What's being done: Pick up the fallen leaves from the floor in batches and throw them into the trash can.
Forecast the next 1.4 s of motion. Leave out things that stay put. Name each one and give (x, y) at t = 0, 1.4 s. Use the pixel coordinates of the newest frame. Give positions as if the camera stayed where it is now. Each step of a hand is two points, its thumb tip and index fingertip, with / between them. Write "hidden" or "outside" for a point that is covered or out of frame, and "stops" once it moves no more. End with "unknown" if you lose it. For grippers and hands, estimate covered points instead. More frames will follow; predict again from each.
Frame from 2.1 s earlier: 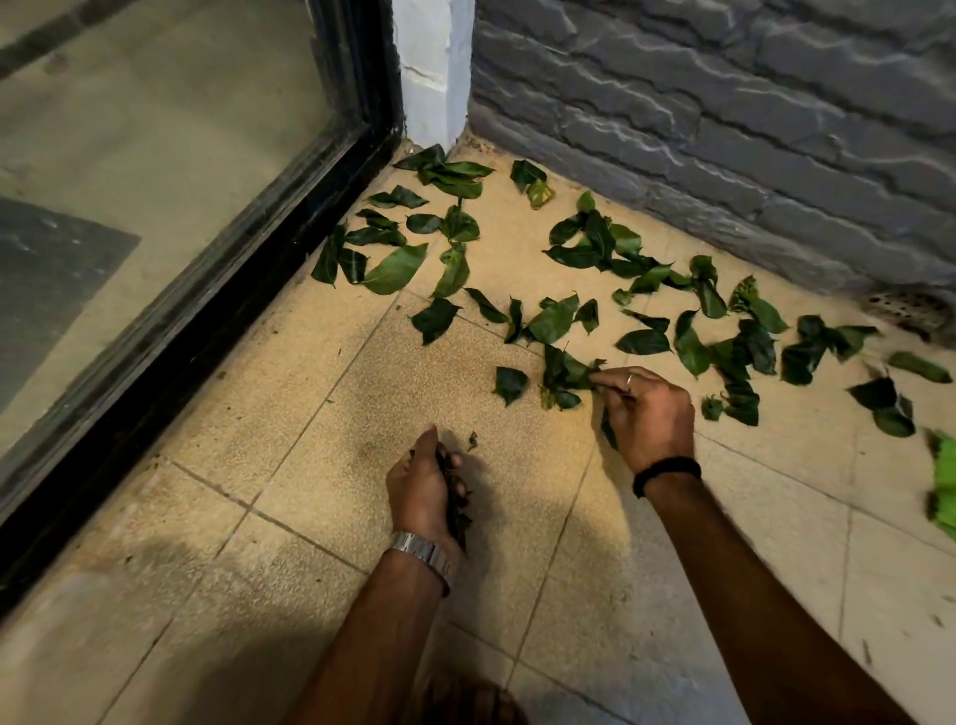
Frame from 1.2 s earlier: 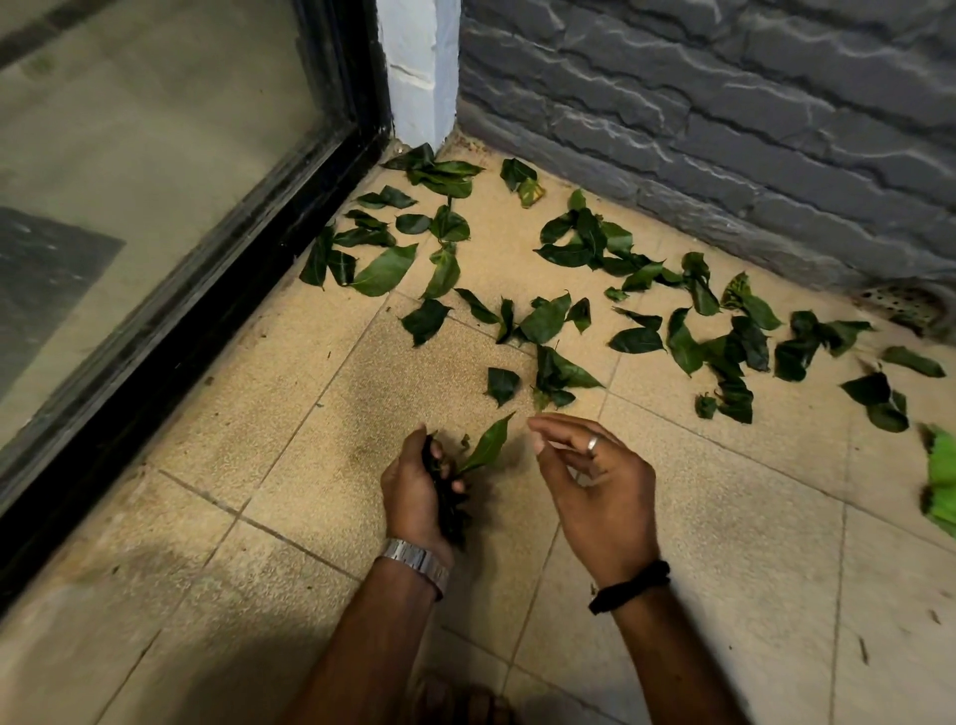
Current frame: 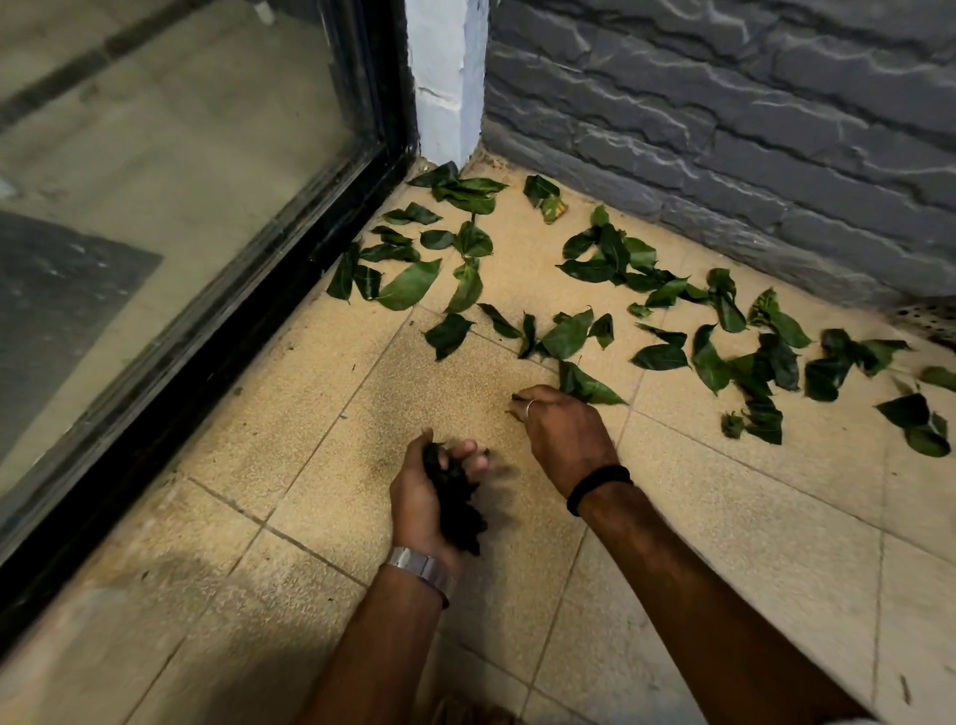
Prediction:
folded green leaves: (586, 386) (560, 392)
right hand: (528, 413)/(513, 404) (576, 412)/(572, 396)

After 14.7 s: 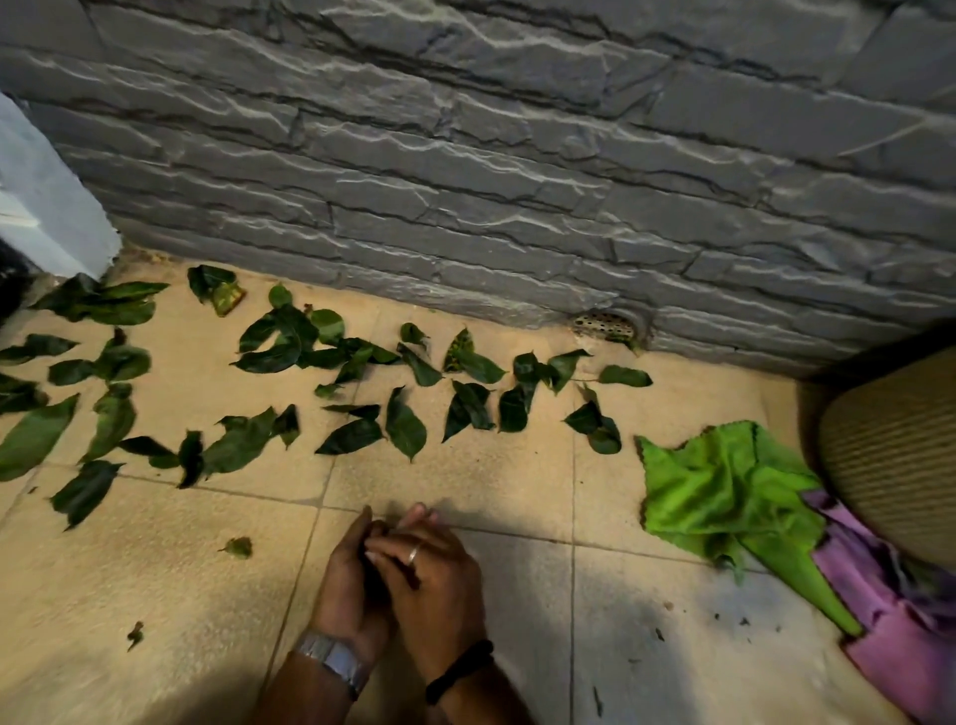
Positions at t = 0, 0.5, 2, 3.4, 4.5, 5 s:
second bunch of green leaves: (376, 565) (420, 541) (447, 534) (394, 575) (235, 589) (276, 594)
pair of dark leaves: (595, 426) (595, 426) (462, 516) hidden hidden hidden
left hand: (372, 509)/(408, 517) (413, 491)/(419, 516) (425, 487)/(459, 499) (373, 517)/(401, 534) (228, 518)/(262, 541) (253, 524)/(269, 552)
right hand: (376, 554)/(365, 535) (618, 448)/(627, 411) (477, 533)/(460, 512) (410, 575)/(377, 558) (249, 623)/(216, 594) (412, 438)/(412, 415)

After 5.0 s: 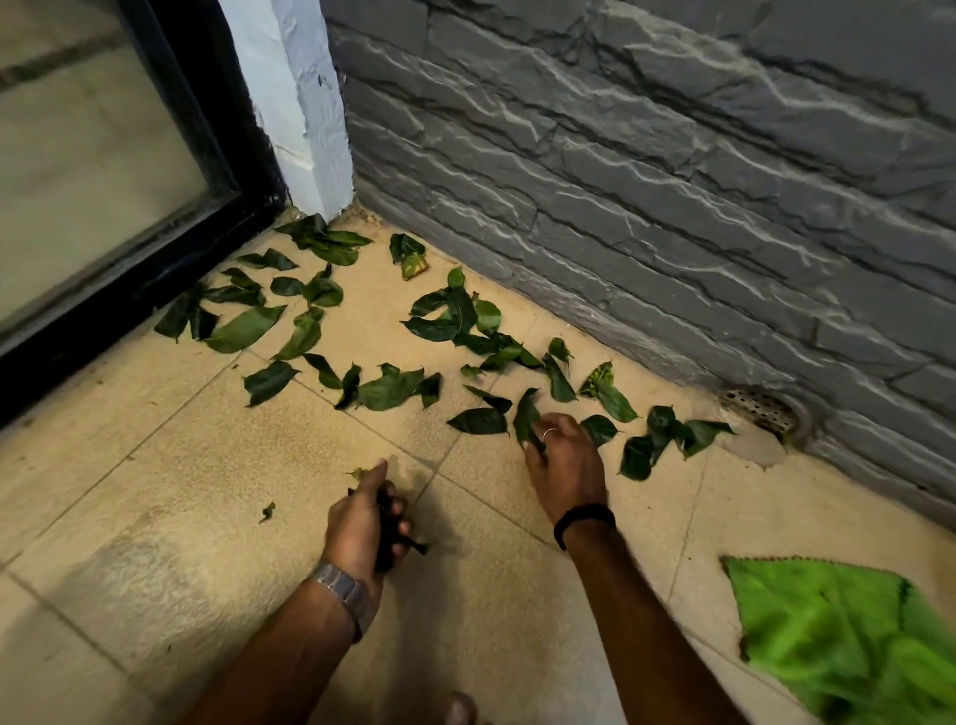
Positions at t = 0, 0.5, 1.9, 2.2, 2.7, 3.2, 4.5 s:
second bunch of green leaves: (388, 531) (399, 513) (347, 531) (380, 538) (460, 535) (474, 560) (450, 564)
pointed green leaf: (527, 420) (413, 479) hidden hidden hidden hidden hidden
dark broad leaf: (599, 429) (599, 429) (599, 429) (599, 429) (493, 510) hidden hidden
left hand: (388, 462)/(394, 491) (403, 466)/(431, 477) (350, 476)/(370, 512) (378, 470)/(382, 501) (468, 478)/(488, 501) (478, 478)/(476, 530) (455, 483)/(460, 533)
right hand: (532, 444)/(537, 423) (414, 522)/(405, 500) (356, 559)/(334, 525) (561, 457)/(557, 430) (516, 509)/(502, 492) (622, 477)/(607, 453) (694, 456)/(686, 435)

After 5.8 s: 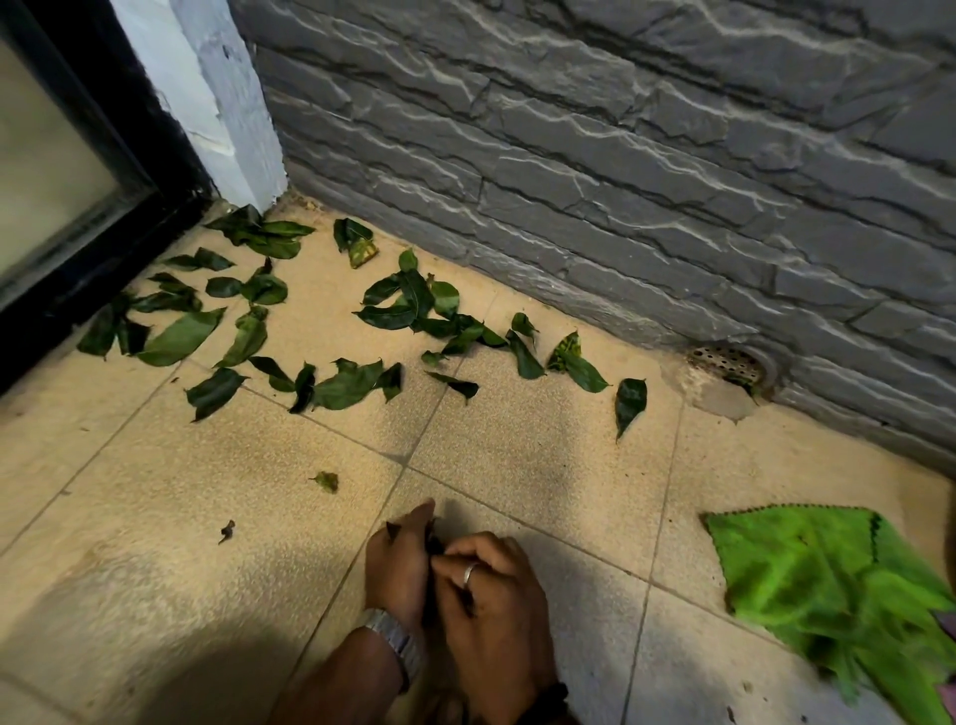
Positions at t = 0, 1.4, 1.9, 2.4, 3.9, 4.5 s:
second bunch of green leaves: (432, 561) (409, 550) (423, 561) (395, 566) (314, 565) (341, 572)
smooth green leaf: (587, 375) (577, 367) (543, 441) hidden hidden hidden
left hand: (426, 499)/(439, 530) (398, 477)/(415, 512) (433, 495)/(446, 497) (383, 488)/(399, 513) (303, 490)/(324, 499) (343, 492)/(364, 525)
right hand: (432, 570)/(418, 559) (580, 382)/(572, 355) (548, 431)/(542, 413) (502, 441)/(485, 423) (519, 388)/(506, 374) (332, 604)/(336, 506)

